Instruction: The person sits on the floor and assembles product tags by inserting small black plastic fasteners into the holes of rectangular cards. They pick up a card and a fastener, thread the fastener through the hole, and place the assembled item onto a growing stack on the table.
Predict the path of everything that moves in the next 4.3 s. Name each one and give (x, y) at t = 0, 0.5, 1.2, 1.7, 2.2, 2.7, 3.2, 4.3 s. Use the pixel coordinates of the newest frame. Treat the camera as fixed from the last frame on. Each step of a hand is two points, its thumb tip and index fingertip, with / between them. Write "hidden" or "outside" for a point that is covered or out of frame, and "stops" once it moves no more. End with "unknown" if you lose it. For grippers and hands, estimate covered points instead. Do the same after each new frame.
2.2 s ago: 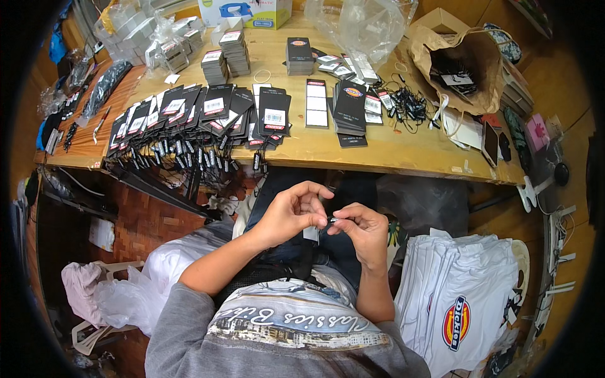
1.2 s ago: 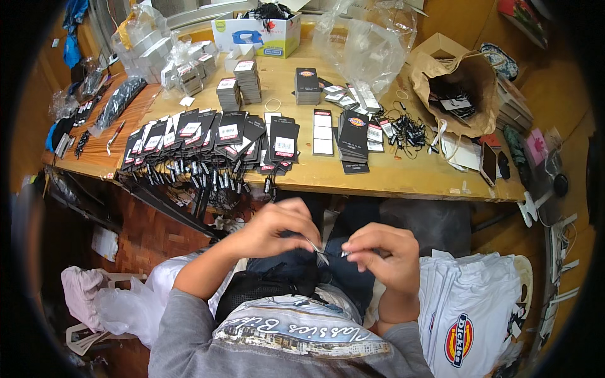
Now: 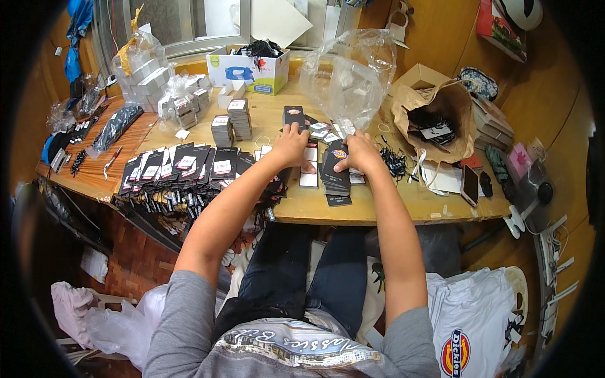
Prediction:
black Dickies card: (336, 162) (335, 149) hidden hidden hidden (338, 242) (334, 238) (367, 176)
long white label card: (308, 166) (322, 146) (287, 266) (258, 362) (272, 366) (334, 265) (329, 264) hidden
small barcode tag: (355, 167) (355, 167) (355, 163) (354, 160) (357, 147) (342, 233) (340, 225) (371, 159)
left hand: (308, 169)/(305, 137) (326, 130)/(324, 125) unknown
right hand: (338, 171)/(348, 146) (343, 130)/(344, 120) (358, 163)/(364, 154) (357, 151)/(358, 149) (363, 135)/(363, 134) (350, 221)/(357, 216) (381, 169)/(385, 173) (382, 152)/(369, 147)

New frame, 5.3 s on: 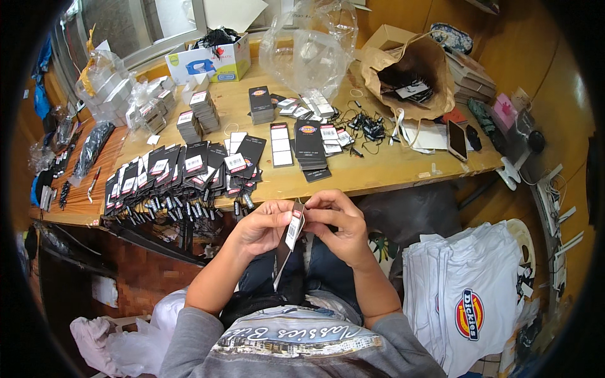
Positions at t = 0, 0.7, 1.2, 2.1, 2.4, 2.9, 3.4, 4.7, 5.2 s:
black Dickies card: (286, 246) (290, 257) (298, 240) (298, 230) (304, 232) (316, 227) (329, 229) (317, 231) (315, 236)
long white label card: (279, 276) (276, 287) (296, 266) hidden hidden (296, 231) hidden (308, 229) hidden
small barcode tag: (294, 230) (301, 247) (302, 220) (315, 232) (313, 231) (316, 237) hidden (317, 234) (314, 237)
black string fastener: (306, 210) (312, 226) (349, 224) (326, 230) hidden hidden hidden hidden hidden
left hand: (283, 214)/(300, 215) (294, 236)/(300, 237) (296, 217)/(300, 211) (308, 234)/(291, 226) (306, 237)/(299, 222) (302, 239)/(304, 218) (302, 244)/(318, 229) (301, 237)/(306, 226) (297, 241)/(311, 232)
right hand: (308, 228)/(307, 212) (317, 247)/(324, 241) (348, 225)/(346, 218) (324, 233)/(329, 234) (322, 231)/(327, 232) (324, 235)/(333, 232) (326, 237)/(332, 236) (318, 237)/(326, 231) (317, 237)/(325, 232)

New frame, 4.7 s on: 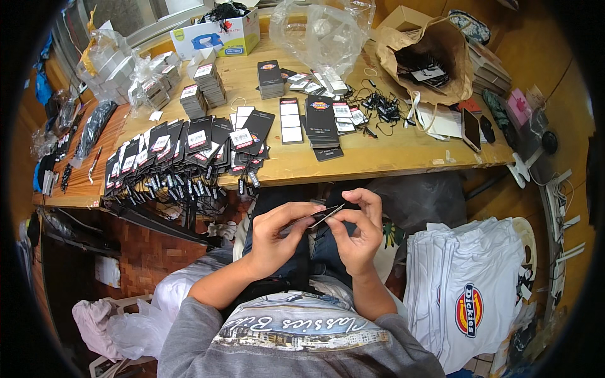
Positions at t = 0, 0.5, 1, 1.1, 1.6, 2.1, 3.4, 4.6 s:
black Dickies card: (326, 215) (323, 219) (306, 232) (302, 237) (301, 216) (318, 226) (307, 238) hidden
small barcode tag: (326, 217) (322, 221) (318, 225) (314, 230) hidden hidden hidden hidden
black string fastener: hidden hidden hidden hidden (312, 225) (343, 217) (330, 221) (326, 227)
left hand: (308, 220)/(315, 208) (304, 224)/(320, 216) (313, 226)/(316, 218) (312, 227)/(315, 219) (294, 208)/(293, 206) (292, 202)/(292, 200) (322, 228)/(320, 213) (327, 231)/(322, 206)
right hand: (327, 220)/(335, 215) (326, 221)/(334, 216) (319, 223)/(327, 217) (317, 224)/(325, 219) (317, 225)/(322, 221) (340, 219)/(341, 214) (338, 209)/(339, 219) (332, 217)/(330, 225)

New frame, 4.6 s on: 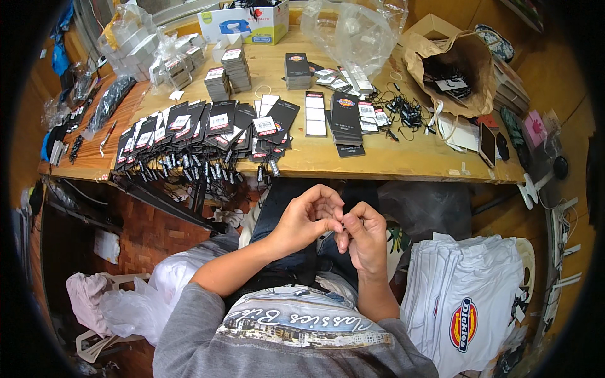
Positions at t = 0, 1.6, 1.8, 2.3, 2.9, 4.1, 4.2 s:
black Dickies card: (346, 113) (342, 111) (345, 110) (342, 93) (322, 115) (339, 152) (340, 158)
long white label card: (315, 113) (313, 117) (316, 115) (324, 91) (310, 156) (340, 188) (339, 196)
small barcode tag: (366, 110) (366, 110) (366, 110) (366, 110) (369, 97) (347, 143) (348, 148)
small barcode tag: hidden hidden hidden hidden hidden (360, 122) (368, 109)
left hand: (342, 228)/(340, 202) (314, 127)/(306, 89) (315, 124)/(310, 84) (331, 76)/(324, 64) (319, 94)/(322, 93) (337, 137)/(338, 135) (338, 140)/(340, 138)
right hand: (350, 214)/(346, 222) (345, 122)/(349, 92) (347, 118)/(353, 89) (346, 73)/(347, 64) (375, 93)/(381, 92) (372, 110)/(371, 105) (383, 101)/(385, 99)

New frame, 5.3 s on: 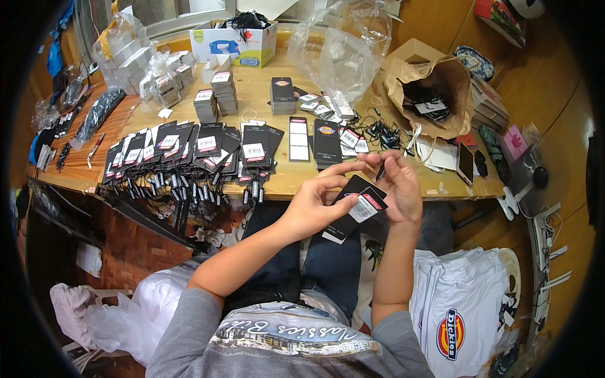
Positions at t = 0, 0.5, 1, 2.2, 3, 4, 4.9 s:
black Dickies card: (352, 208) (345, 226) (333, 244) (299, 245) (299, 262) (284, 240) (293, 232)
long white label card: (332, 236) (328, 256) hidden (279, 263) (279, 282) (270, 267) (297, 265)
small barcode tag: (366, 205) (356, 226) (343, 248) (305, 253) (306, 267) (290, 243) (299, 219)
black string fastener: (381, 170) (364, 188) (370, 201) (376, 235) (324, 243) hidden (344, 235)
left hand: (356, 198)/(362, 188) (350, 215)/(355, 209) (335, 241)/(342, 235) (299, 247)/(304, 242) (305, 257)/(313, 252) (286, 231)/(292, 226) (291, 214)/(296, 203)
right hand: (389, 160)/(383, 156) (375, 183)/(365, 176) (367, 187)/(367, 184) (381, 237)/(381, 232) (330, 251)/(321, 229) (363, 243)/(360, 240) (347, 238)/(347, 229)

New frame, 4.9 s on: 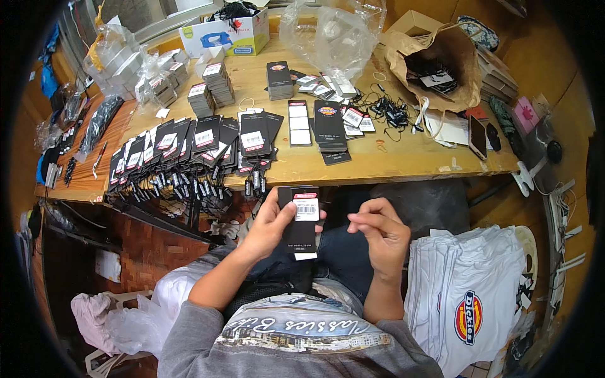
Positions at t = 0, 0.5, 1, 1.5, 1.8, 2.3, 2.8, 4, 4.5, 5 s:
black Dickies card: (299, 221) (295, 212) (302, 216) (309, 224) (307, 221) (304, 219) (318, 219) (334, 220) (321, 241) (322, 236)
long white label card: (305, 255) hidden hidden hidden hidden hidden hidden (284, 219) (307, 219) (317, 234)
small barcode tag: (305, 207) (318, 215) (321, 218) (323, 219) (321, 222) (320, 224) (324, 227) hidden (329, 235) (328, 233)
black string fastener: (352, 222) (334, 215) (331, 217) hidden hidden hidden hidden hidden hidden hidden
left hand: (295, 203)/(300, 190) (305, 216)/(292, 202) (308, 223)/(304, 207) (313, 227)/(313, 216) (312, 226)/(311, 212) (308, 226)/(310, 210) (307, 224)/(312, 207) (308, 237)/(328, 220) (306, 222)/(304, 218) (314, 237)/(324, 225)
right hand: (355, 224)/(354, 215) (338, 217)/(337, 210) (334, 222)/(330, 222) (334, 221)/(337, 225) (333, 219)/(339, 220) (329, 221)/(333, 219) (332, 228)/(340, 223) (333, 223)/(339, 224) (333, 237)/(343, 234) (325, 242)/(332, 236)

